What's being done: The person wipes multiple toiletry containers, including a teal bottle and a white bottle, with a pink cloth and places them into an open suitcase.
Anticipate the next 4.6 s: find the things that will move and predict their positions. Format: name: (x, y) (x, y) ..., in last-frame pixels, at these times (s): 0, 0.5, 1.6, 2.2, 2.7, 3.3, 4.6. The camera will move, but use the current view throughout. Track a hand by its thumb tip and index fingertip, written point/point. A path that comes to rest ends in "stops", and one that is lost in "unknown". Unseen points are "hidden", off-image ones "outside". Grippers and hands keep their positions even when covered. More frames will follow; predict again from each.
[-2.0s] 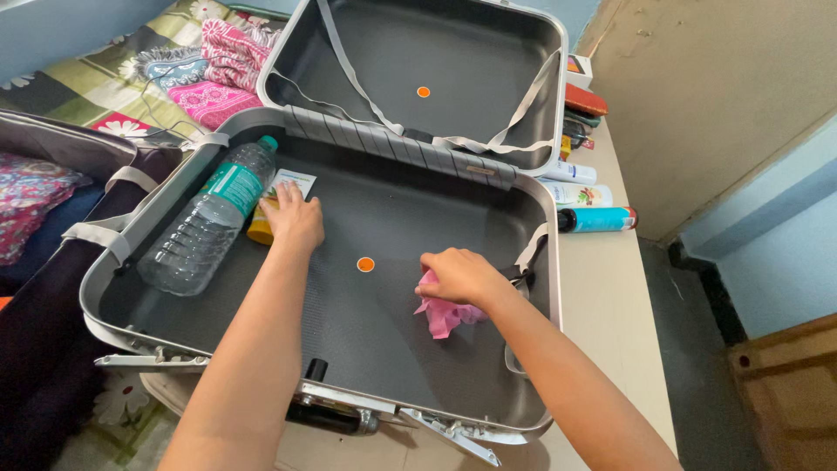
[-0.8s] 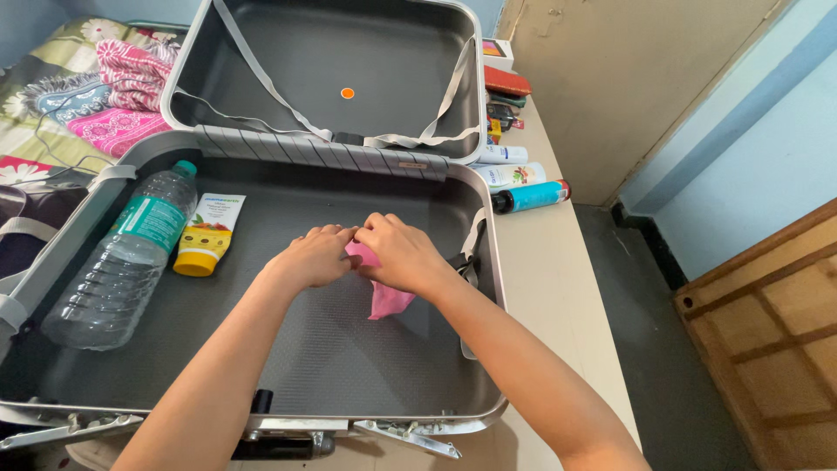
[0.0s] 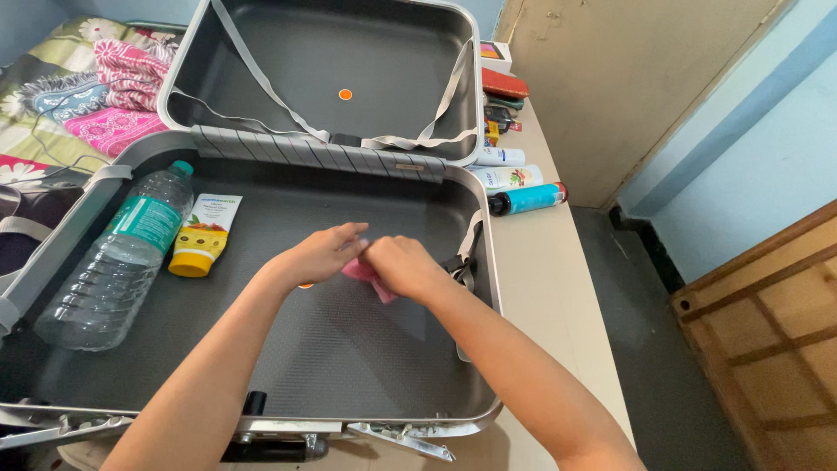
pink cloth: (368, 275) (348, 238) (307, 247) (304, 236) stops
teal pump bottle: (530, 199) (530, 199) (540, 204) (551, 207) (585, 192) (425, 215) (305, 199)
left hand: (368, 249)/(363, 225) (366, 231)/(367, 205) (347, 224)/(337, 190) (381, 224)/(378, 190) (391, 236)/(389, 184) (420, 266)/(409, 201) (284, 150)/(349, 188)
right hand: (378, 268)/(376, 271) (368, 247)/(374, 189) (524, 226)/(520, 201) (533, 222)/(523, 211) (555, 209)/(580, 183) (424, 213)/(439, 188) (290, 319)/(290, 292)

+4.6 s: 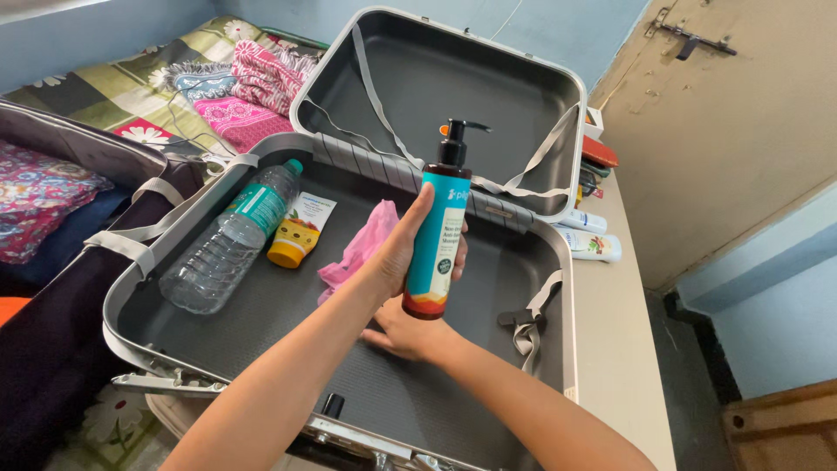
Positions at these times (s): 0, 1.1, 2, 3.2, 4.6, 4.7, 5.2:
pink cloth: (362, 249) (448, 228) (394, 220) (390, 251) (495, 210) (499, 209) (491, 203)
teal pump bottle: (437, 235) (413, 255) (394, 247) (392, 203) (441, 279) (440, 266) (427, 260)
left hand: (422, 185)/(460, 230) (421, 179)/(429, 209) (350, 169)/(411, 192) (374, 152)/(390, 174) (487, 289)/(474, 261) (481, 280)/(469, 242) (465, 242)/(454, 249)
right hand: (359, 335)/(362, 308) (435, 235)/(451, 229) (425, 255)/(413, 220) (384, 279)/(380, 252) (470, 221)/(464, 224) (487, 203)/(468, 212) (500, 205)/(465, 196)

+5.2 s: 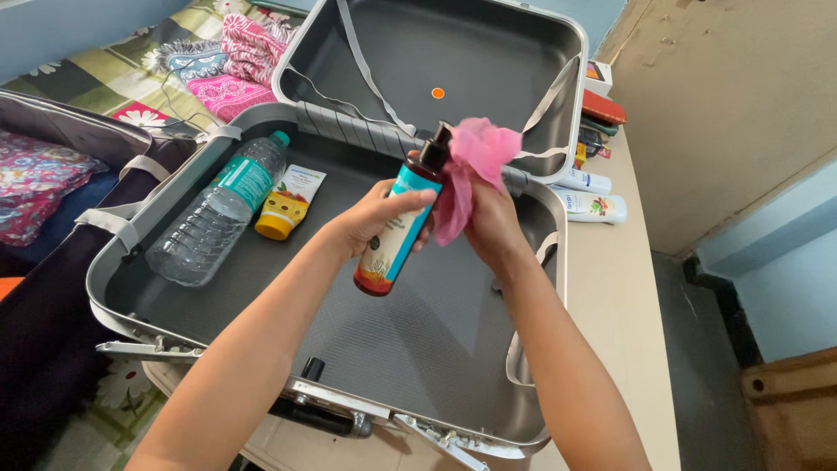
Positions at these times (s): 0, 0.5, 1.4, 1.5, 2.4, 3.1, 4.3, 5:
pink cloth: (476, 164) (513, 159) (409, 217) (411, 213) (580, 226) (560, 270) (602, 271) (602, 271)
teal pump bottle: (399, 222) (406, 208) (358, 175) (354, 171) (369, 186) (388, 201) (352, 228) (306, 211)
left hand: (434, 201)/(428, 210) (450, 221)/(422, 200) (367, 128)/(363, 138) (366, 126)/(358, 136) (404, 151)/(378, 160) (418, 171)/(391, 179) (382, 207)/(350, 198) (326, 206)/(327, 182)
right hand: (468, 159)/(436, 154) (537, 140)/(495, 139) (402, 196)/(369, 206) (390, 214)/(376, 208) (590, 237)/(604, 240) (565, 205)/(575, 211) (379, 213)/(364, 222) (316, 269)/(319, 250)

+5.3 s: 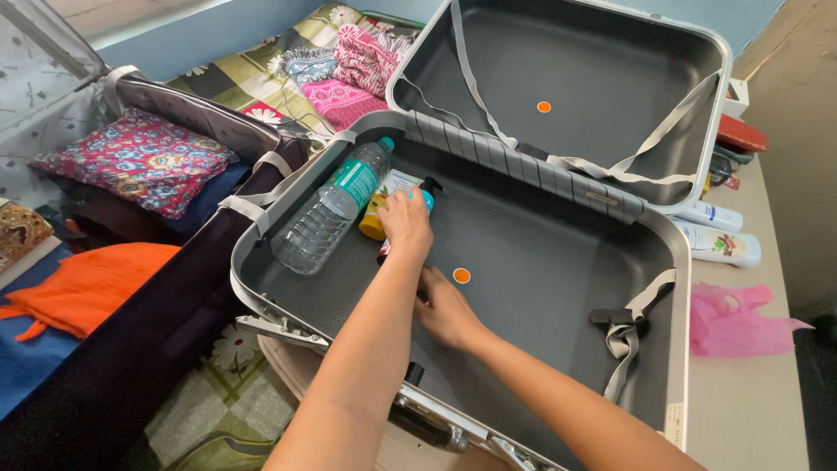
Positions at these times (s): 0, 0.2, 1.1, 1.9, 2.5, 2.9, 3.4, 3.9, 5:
white Sri Sri bottle: (721, 245) (721, 245) (721, 245) (721, 245) (721, 245) (724, 245) (731, 253) (774, 210) (513, 196)
left hand: (419, 223)/(413, 195) (426, 225)/(415, 205) (437, 220)/(437, 185) (434, 228)/(446, 199) (495, 246)/(502, 198) (495, 243)/(503, 195) (513, 260)/(521, 210) (523, 248)/(533, 196) (526, 171)/(530, 180)
right hand: (407, 296)/(411, 269) (409, 297)/(410, 273) (419, 288)/(431, 256) (549, 215)/(576, 176) (678, 227)/(693, 222) (688, 257)/(697, 230) (673, 261)/(675, 235) (766, 221)/(789, 189) (544, 189)/(548, 167)

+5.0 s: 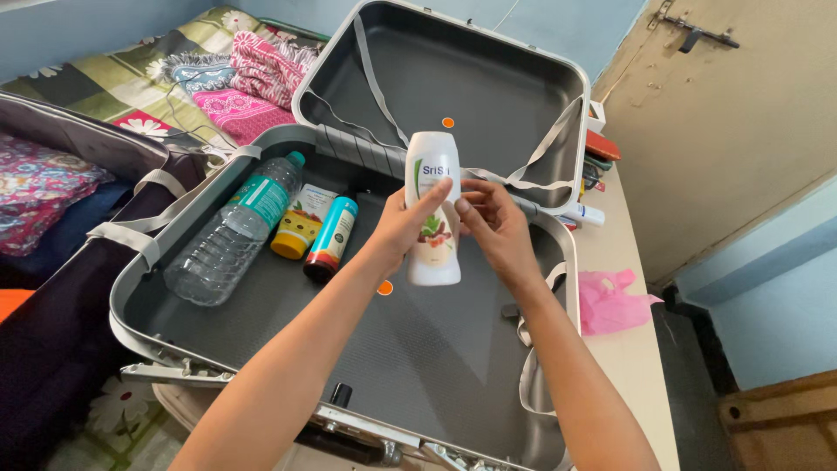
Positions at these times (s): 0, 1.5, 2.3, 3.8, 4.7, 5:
pink cloth: (611, 302) (611, 302) (608, 315) (486, 189) (436, 266) (437, 274)
white Sri Sri bottle: (433, 209) (436, 215) (435, 229) (445, 257) (428, 213) (432, 209)
left hand: (444, 186)/(447, 194) (456, 198)/(443, 199) (441, 182)/(452, 206) (450, 205)/(472, 235) (425, 186)/(423, 209) (448, 201)/(414, 199)
right hand: (462, 202)/(462, 181) (588, 199)/(590, 193) (609, 281)/(606, 272) (459, 223)/(469, 191) (430, 243)/(435, 229) (418, 266)/(440, 231)

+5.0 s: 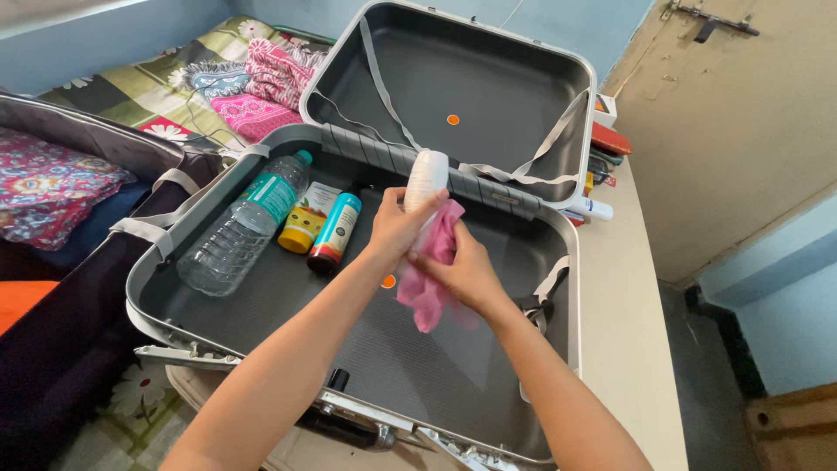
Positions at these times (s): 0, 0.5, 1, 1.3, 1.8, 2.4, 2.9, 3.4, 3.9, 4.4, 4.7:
pink cloth: (430, 268) (446, 233) (435, 222) (425, 223) (473, 208) (433, 223) (438, 237) (454, 218) (433, 344) (469, 219) (697, 190)
white Sri Sri bottle: (422, 203) (434, 232) (432, 216) (424, 204) (454, 260) (428, 219) (410, 201) (401, 193) stops
left hand: (440, 196)/(410, 195) (445, 205)/(448, 216) (421, 202)/(431, 199) (409, 182)/(421, 187) (479, 251)/(462, 228) (436, 189)/(440, 198) (418, 173)/(416, 184) (423, 185)/(393, 176) (421, 177)/(394, 175) stops
right hand: (410, 259)/(434, 226) (445, 226)/(460, 195) (422, 239)/(436, 208) (410, 251)/(416, 219) (463, 215)/(478, 194) (405, 248)/(415, 206) (409, 241)/(398, 248) (472, 229)/(473, 195) (449, 318)/(425, 315) (483, 251)/(469, 229) (588, 205)/(655, 186)

